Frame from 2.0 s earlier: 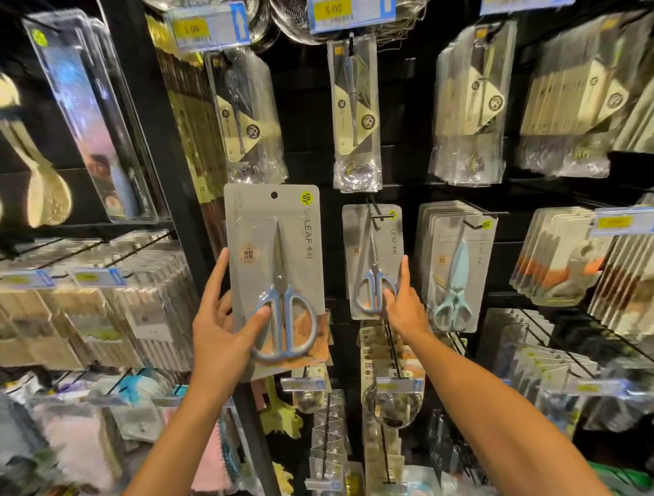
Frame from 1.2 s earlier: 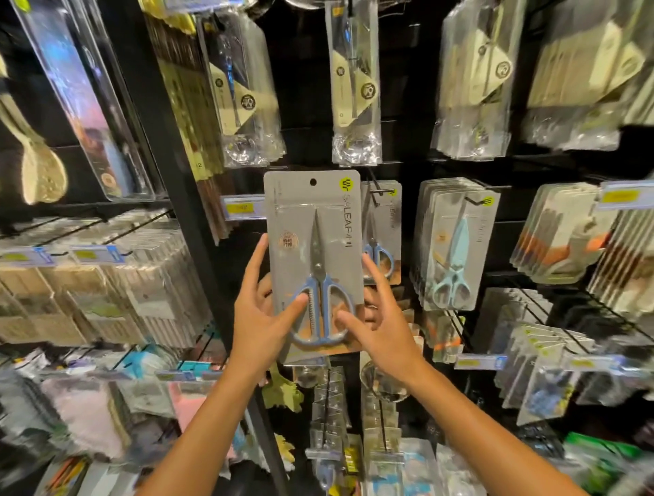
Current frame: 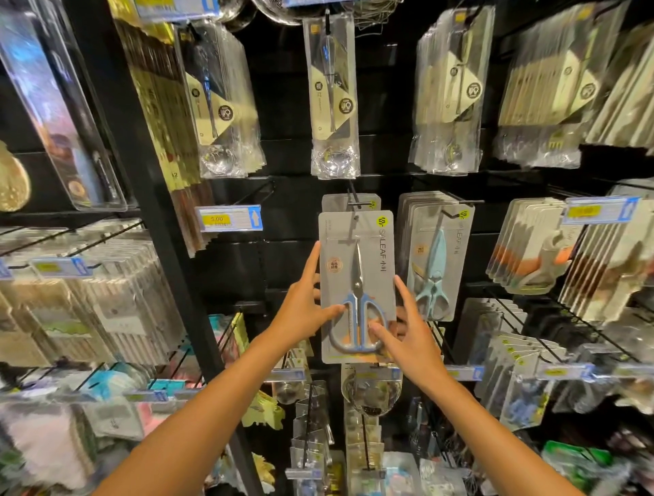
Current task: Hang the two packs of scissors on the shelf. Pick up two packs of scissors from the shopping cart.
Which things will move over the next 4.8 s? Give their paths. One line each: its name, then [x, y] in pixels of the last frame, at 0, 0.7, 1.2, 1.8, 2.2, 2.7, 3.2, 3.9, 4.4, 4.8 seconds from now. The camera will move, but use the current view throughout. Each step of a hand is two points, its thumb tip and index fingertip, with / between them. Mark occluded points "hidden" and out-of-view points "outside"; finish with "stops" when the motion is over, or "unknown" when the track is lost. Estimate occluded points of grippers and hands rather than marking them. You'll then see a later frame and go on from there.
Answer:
blue-handled scissors pack: [357, 286] [353, 258] [351, 245] hidden hidden hidden hidden hidden hidden hidden
left hand: [349, 307]/[318, 241] [349, 283]/[322, 226] [322, 303]/[319, 257] outside/[83, 457] outside outside outside outside outside outside
right hand: [372, 323]/[395, 276] [364, 298]/[385, 250] [350, 313]/[354, 278] [173, 464]/[154, 430] outside outside outside outside outside outside

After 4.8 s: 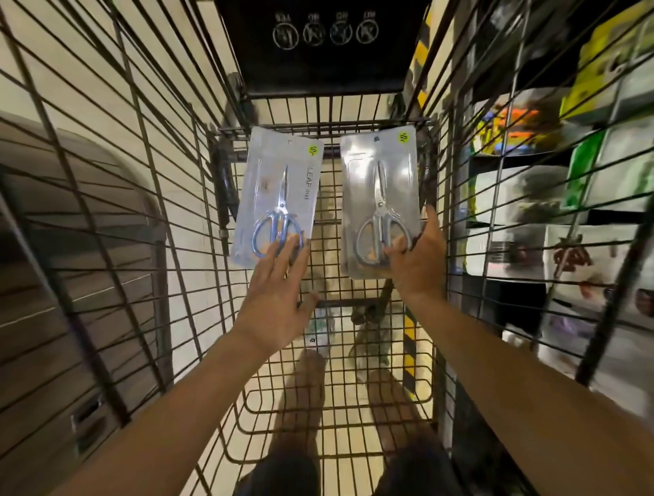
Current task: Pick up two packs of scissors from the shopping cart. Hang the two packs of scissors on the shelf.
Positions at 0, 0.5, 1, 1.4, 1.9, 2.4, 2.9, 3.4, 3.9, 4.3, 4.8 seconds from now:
blue-handled scissors pack: [380, 201] [373, 243] [323, 250] [298, 243] [294, 233] [286, 241] outside hidden hidden hidden hidden
blue-handled scissors pack: hidden [379, 150] [379, 150] [377, 204] [373, 208] [416, 257] hidden hidden hidden hidden hidden
left hand: [317, 290]/[305, 245] [335, 277]/[315, 228] [315, 279]/[282, 220] [294, 271]/[260, 212] [285, 262]/[252, 208] [281, 282]/[230, 199] unknown
right hand: [394, 242]/[425, 207] [384, 284]/[400, 257] [368, 292]/[379, 261] [371, 239]/[413, 214] [372, 242]/[401, 219] [416, 287]/[449, 241] unknown

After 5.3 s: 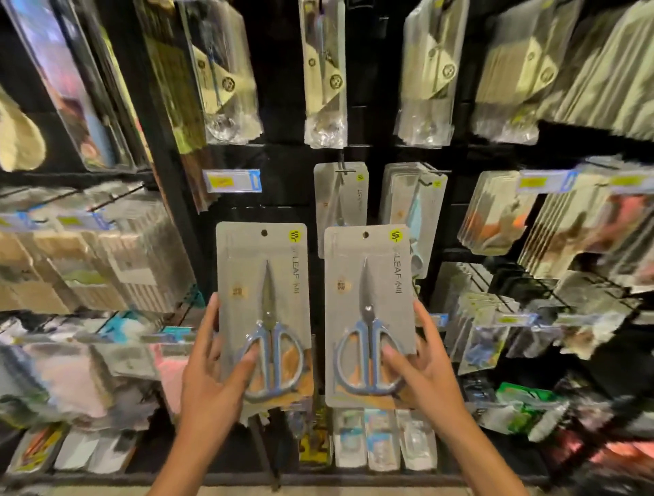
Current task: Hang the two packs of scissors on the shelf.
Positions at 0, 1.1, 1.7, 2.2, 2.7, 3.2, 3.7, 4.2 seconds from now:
blue-handled scissors pack: [266, 315] [247, 243] [245, 234] [246, 221] [250, 209] [241, 216] [288, 234] [327, 252]
blue-handled scissors pack: [369, 314] [272, 218] [282, 222] [292, 212] [317, 202] [299, 188] stops
left hand: [258, 350]/[216, 295] [241, 274]/[205, 225] [238, 262]/[204, 214] [239, 250]/[202, 204] [243, 240]/[205, 192] [234, 247]/[196, 200] [277, 263]/[242, 214] [322, 268]/[290, 209]
right hand: [385, 347]/[411, 297] [356, 277]/[375, 239] [354, 272]/[372, 236] [347, 259]/[370, 220] [347, 239]/[368, 207] [327, 260]/[342, 235] [309, 277]/[330, 227] [343, 287]/[362, 244]

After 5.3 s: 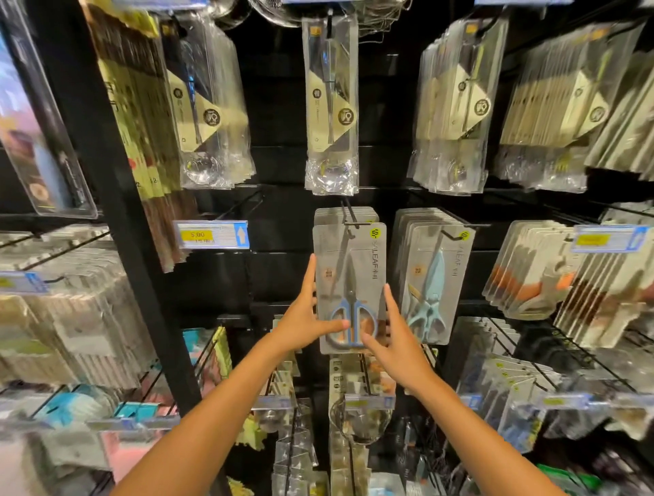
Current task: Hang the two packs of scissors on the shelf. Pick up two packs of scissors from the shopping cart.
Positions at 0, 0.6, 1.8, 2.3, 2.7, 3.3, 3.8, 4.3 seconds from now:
blue-handled scissors pack: [349, 288] [348, 272] hidden hidden hidden hidden hidden hidden
left hand: [348, 325]/[315, 256] [346, 306]/[318, 253] outside unknown
right hand: [360, 326]/[388, 281] [354, 328]/[382, 278] outside outside outside outside outside outside

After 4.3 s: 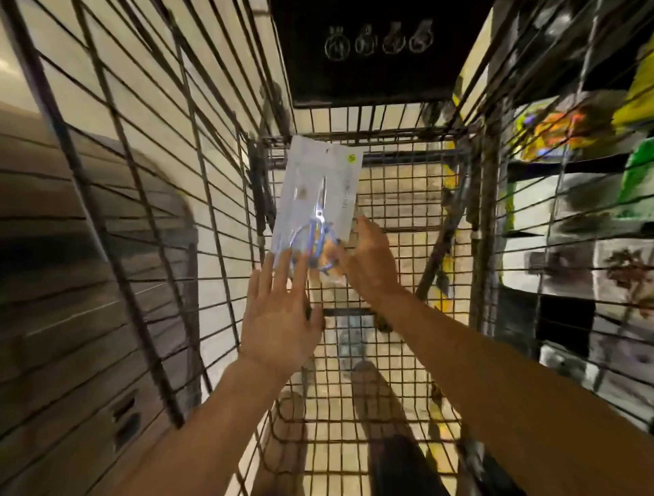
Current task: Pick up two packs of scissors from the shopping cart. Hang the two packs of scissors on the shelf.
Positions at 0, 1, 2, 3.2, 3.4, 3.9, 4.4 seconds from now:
blue-handled scissors pack: [318, 207] [412, 229] [510, 379] hidden hidden hidden hidden
blue-handled scissors pack: hidden [315, 206] [332, 285] hidden hidden hidden hidden
left hand: [317, 309]/[300, 256] [312, 244]/[278, 202] [307, 328]/[284, 237] unknown
right hand: [331, 247]/[348, 220] [418, 261]/[435, 239] [590, 483]/[584, 366] unknown

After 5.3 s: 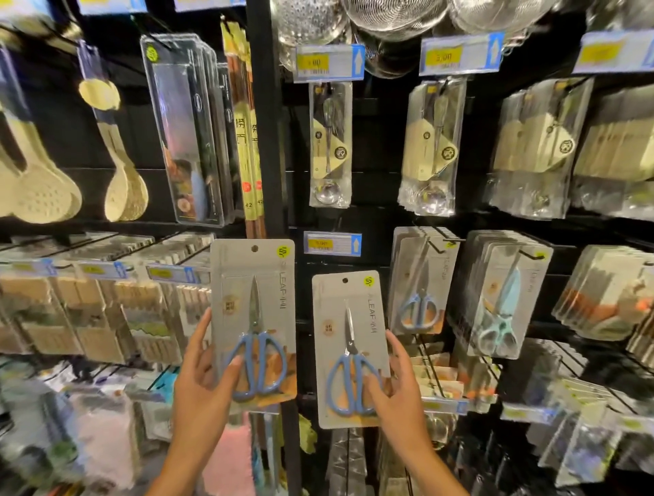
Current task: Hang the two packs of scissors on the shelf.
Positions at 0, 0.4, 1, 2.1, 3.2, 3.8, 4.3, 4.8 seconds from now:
blue-handled scissors pack: [350, 348] [330, 314] [321, 304] [331, 273] [310, 243] stops
blue-handled scissors pack: [253, 322] [250, 313] [243, 304] [247, 295] [331, 328] [344, 329] [330, 297] [331, 300]
left hand: [241, 355]/[210, 308] [238, 345]/[211, 300] [231, 337]/[205, 293] [233, 328]/[205, 286] [259, 305]/[243, 266] [291, 246]/[274, 207] stops
right hand: [366, 376]/[384, 333] [350, 339]/[371, 303] [343, 322]/[364, 291] [342, 304]/[369, 273] [341, 371]/[364, 324] [356, 359]/[378, 318] [342, 321]/[364, 284] [345, 324]/[366, 287]

